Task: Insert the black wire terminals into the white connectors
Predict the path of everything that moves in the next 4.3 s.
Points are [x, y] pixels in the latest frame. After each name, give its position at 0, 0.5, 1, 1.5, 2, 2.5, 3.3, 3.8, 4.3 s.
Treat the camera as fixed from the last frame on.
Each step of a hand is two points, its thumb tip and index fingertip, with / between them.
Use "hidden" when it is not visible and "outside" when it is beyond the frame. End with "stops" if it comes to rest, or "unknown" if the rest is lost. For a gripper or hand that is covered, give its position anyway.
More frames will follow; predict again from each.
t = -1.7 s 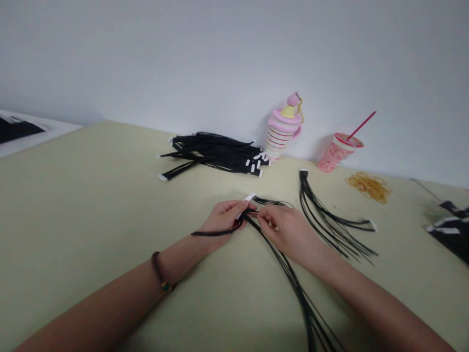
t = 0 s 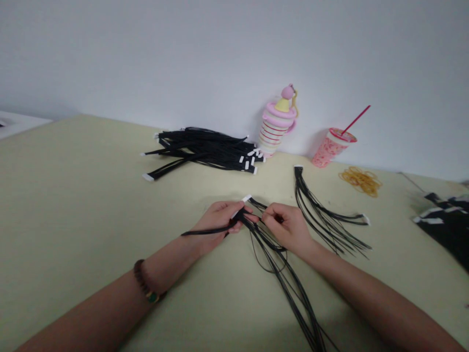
black wire harness with white connectors: [245, 219] [245, 219] [245, 220] [245, 222] [248, 228] [235, 209] [241, 216] [236, 214] [242, 220]
left hand: [249, 203]/[252, 213] [248, 203]/[252, 213] [249, 204]/[254, 214] [250, 205]/[253, 216] [257, 211]/[256, 225] [240, 192]/[242, 201] [245, 198]/[248, 207] [239, 197]/[243, 205] [246, 202]/[249, 211]
right hand: [267, 218]/[266, 226] [266, 216]/[265, 225] [265, 217]/[267, 229] [263, 216]/[264, 227] [260, 217]/[260, 227] [273, 206]/[273, 199] [292, 184]/[292, 187] [275, 217]/[267, 203] [288, 188]/[286, 189]

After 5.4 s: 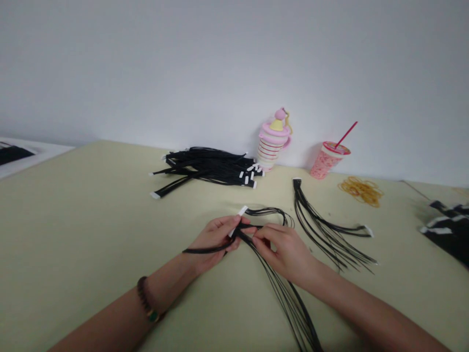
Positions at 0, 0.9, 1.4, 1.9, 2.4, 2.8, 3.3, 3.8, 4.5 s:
left hand: [243, 218]/[249, 224] [242, 216]/[248, 225] [244, 218]/[248, 227] [244, 219]/[249, 229] [244, 219]/[249, 228] [244, 219]/[250, 229] [249, 223]/[252, 233] [244, 216]/[245, 227] [240, 217]/[245, 224]
right hand: [257, 240]/[253, 245] [372, 158]/[369, 165] [258, 232]/[261, 243] [259, 232]/[262, 243] [259, 232]/[261, 243] [258, 232]/[260, 244] [258, 230]/[259, 240] [280, 213]/[280, 214] [272, 227]/[274, 232]

